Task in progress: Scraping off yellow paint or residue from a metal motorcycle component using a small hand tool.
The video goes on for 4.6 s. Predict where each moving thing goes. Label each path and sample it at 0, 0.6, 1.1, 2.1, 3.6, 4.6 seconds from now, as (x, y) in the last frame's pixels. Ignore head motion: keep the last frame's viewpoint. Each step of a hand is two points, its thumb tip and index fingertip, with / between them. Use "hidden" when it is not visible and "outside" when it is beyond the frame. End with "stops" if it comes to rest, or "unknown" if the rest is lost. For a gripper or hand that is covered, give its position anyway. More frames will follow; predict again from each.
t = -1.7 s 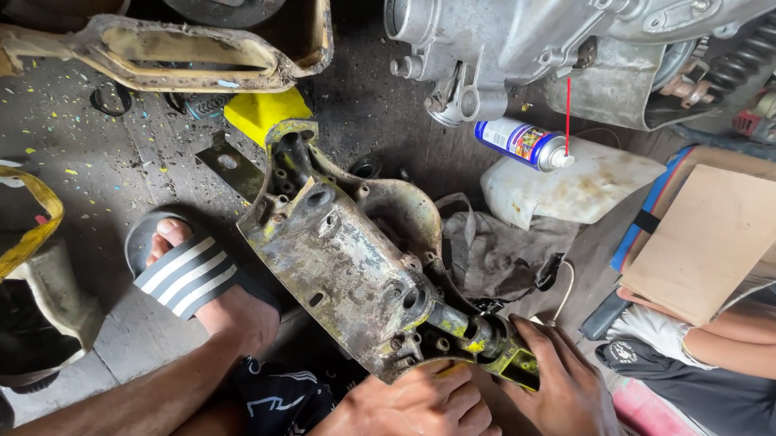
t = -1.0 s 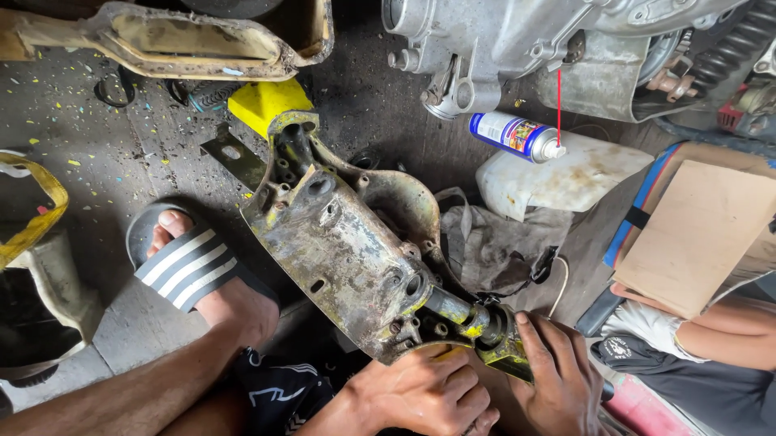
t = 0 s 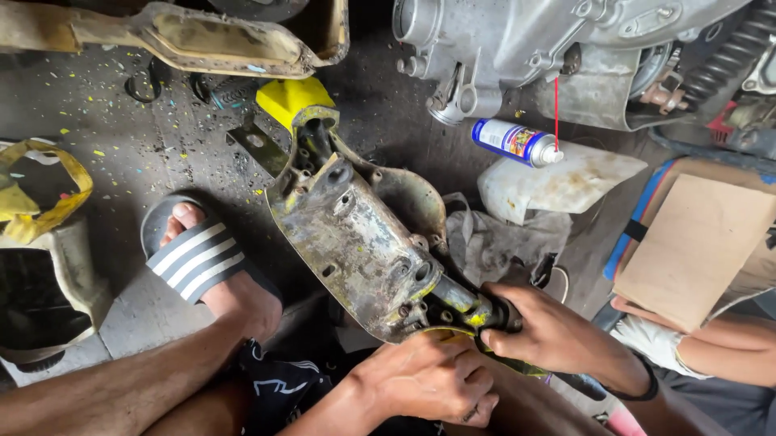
yellow-painted metal scooter handlebar assembly: (364, 248) (369, 247) (367, 246) (372, 242) (369, 243) (377, 228)
left hand: (499, 391)/(465, 384) (505, 397)/(465, 378) (506, 395)/(468, 382) (508, 395)/(475, 373) (510, 395)/(475, 370) (477, 363)/(476, 373)
right hand: (485, 335)/(487, 284) (480, 331)/(485, 296) (504, 318)/(527, 311) (495, 332)/(509, 311) (497, 327)/(506, 306) (509, 335)/(500, 292)

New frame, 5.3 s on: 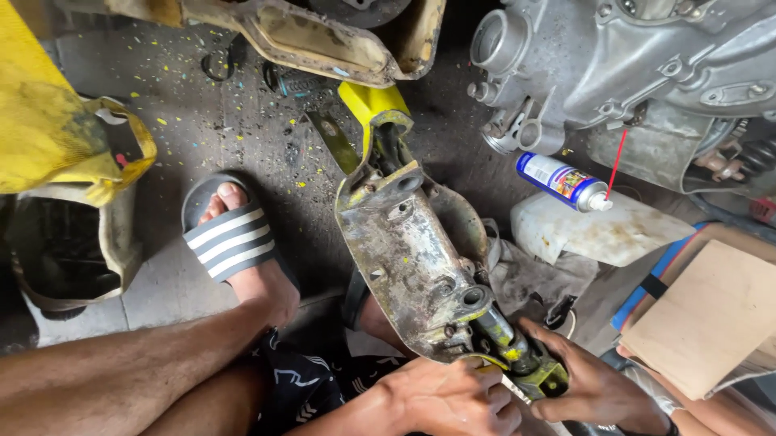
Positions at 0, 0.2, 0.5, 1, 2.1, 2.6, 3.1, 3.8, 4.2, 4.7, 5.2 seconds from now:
yellow-painted metal scooter handlebar assembly: (415, 252) (411, 248) (408, 254) (448, 246) (426, 296) (414, 283) (431, 320) outside outside outside (260, 308)
left hand: (506, 403)/(505, 406) (517, 409)/(491, 417) (524, 432)/(490, 417) (522, 410)/(501, 399) outside outside outside outside unknown
right hand: (535, 408)/(526, 321) (530, 403)/(535, 326) (516, 401)/(521, 341) (529, 398)/(535, 343) outside/(568, 369) (530, 415)/(527, 388) (548, 360)/(498, 367) (560, 412)/(653, 364) (514, 330)/(544, 291) (410, 305)/(505, 229) (340, 325)/(389, 293)

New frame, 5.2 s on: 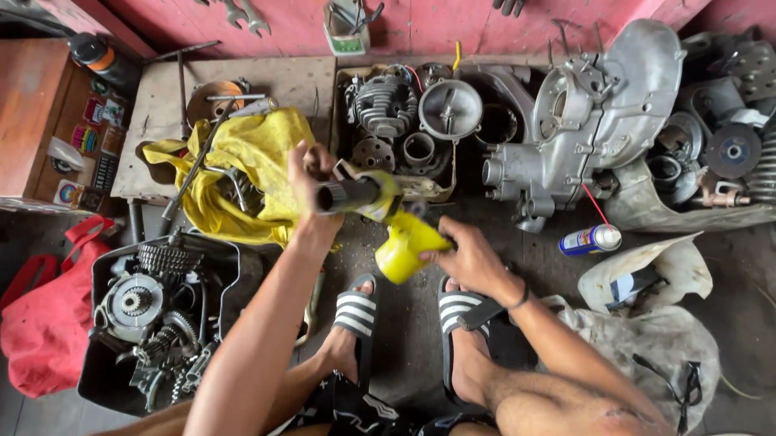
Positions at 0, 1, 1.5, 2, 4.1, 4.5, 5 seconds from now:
yellow-painted metal scooter handlebar assembly: (382, 212) (402, 224) (420, 240) stops
small sledge hammer: (520, 300) (520, 300) (520, 300) (520, 300) hidden (276, 48) (281, 81)
left hand: (301, 144)/(321, 173) (324, 213)/(339, 195) (333, 250)/(350, 236) (364, 252)/(375, 260) (318, 158)/(312, 140) (313, 184)/(307, 148) (317, 194)/(311, 165)
right hand: (417, 259)/(440, 248) (397, 262)/(408, 269) (405, 273)/(416, 276) (411, 272)/(423, 273) unknown

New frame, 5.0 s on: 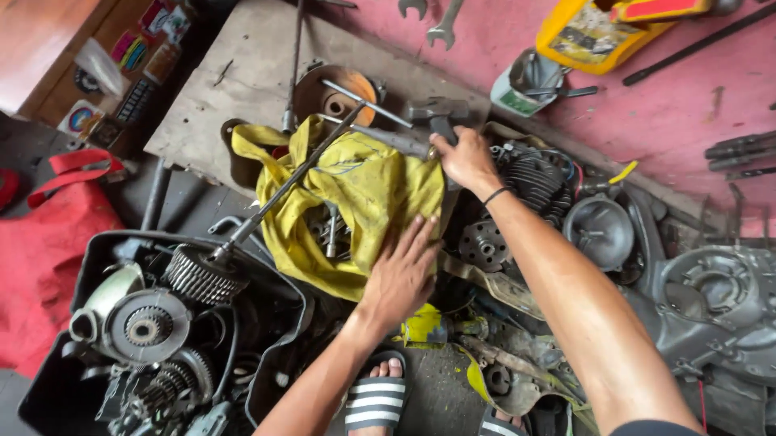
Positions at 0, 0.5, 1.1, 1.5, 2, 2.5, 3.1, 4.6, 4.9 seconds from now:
yellow-painted metal scooter handlebar assembly: (503, 357) (507, 356) (405, 295) (401, 277) (537, 359) (535, 366) (544, 360) stops
flat metal scraper blade: outside outside outside outside outside outside (524, 363) (498, 365) (505, 364)
left hand: (431, 284)/(439, 248) (401, 338)/(385, 321) (285, 354)/(268, 342) (286, 352)/(265, 340) (426, 360)/(419, 336) (461, 351)/(421, 356) (465, 362)/(416, 363) (463, 370)/(414, 365) (464, 370)/(415, 366)
right hand: (433, 137)/(445, 141) (474, 206)/(472, 193) outside outside outside outside (520, 379)/(509, 345) (506, 382)/(502, 349) (509, 385)/(505, 349)

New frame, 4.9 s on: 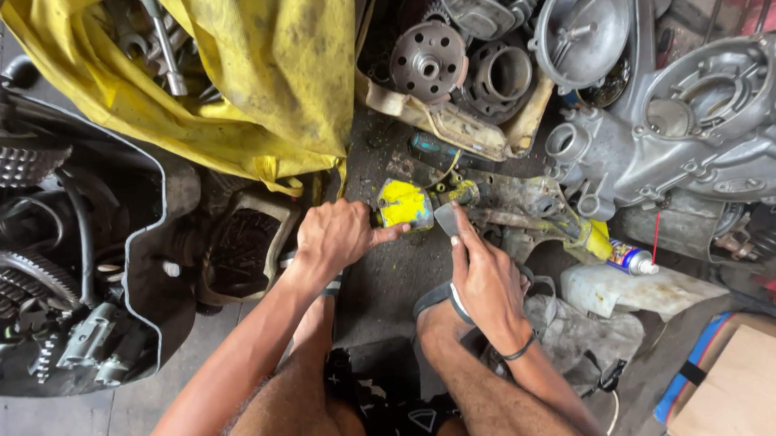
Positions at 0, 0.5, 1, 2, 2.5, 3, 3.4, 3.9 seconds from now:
flat metal scraper blade: (447, 220) (443, 219) (435, 221) (434, 226) (435, 236) (433, 230) (434, 220) (427, 226)
right hand: (458, 243)/(454, 202) (453, 241)/(446, 203) (456, 244)/(450, 205) (456, 240)/(448, 202) (449, 249)/(443, 207) (442, 237)/(448, 208) stops

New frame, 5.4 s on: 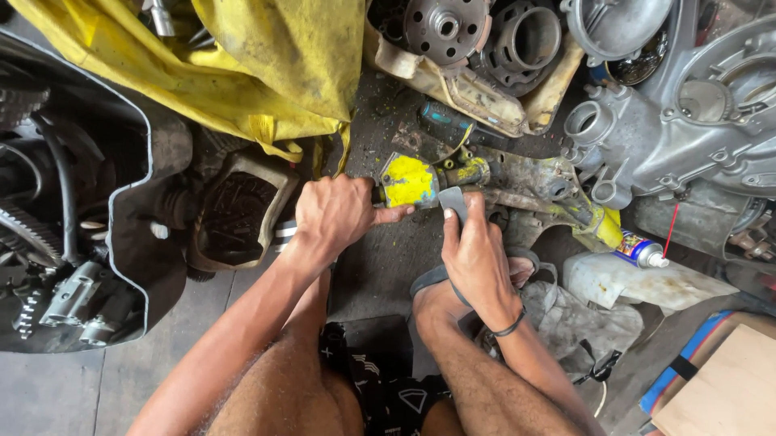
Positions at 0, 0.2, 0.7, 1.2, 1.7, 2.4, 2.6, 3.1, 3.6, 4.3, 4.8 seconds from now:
flat metal scraper blade: (452, 203) (450, 199) (445, 201) (442, 204) (456, 188) (446, 193) (454, 209) (428, 208) stops
left hand: (413, 215)/(355, 211) (413, 214)/(356, 211) (414, 216)/(356, 211) (414, 212)/(357, 209) (415, 215)/(357, 209) (409, 230)/(357, 216) (411, 230)/(360, 218) (399, 227)/(358, 214) stops
right hand: (450, 214)/(454, 205) (446, 212)/(449, 208) (443, 212)/(451, 207) (440, 210)/(446, 205) (450, 201)/(457, 199) (433, 216)/(438, 212) (449, 216)/(458, 211) (425, 224)/(432, 211) (429, 227)/(436, 216) (426, 227)/(437, 212) (424, 222)/(434, 211)

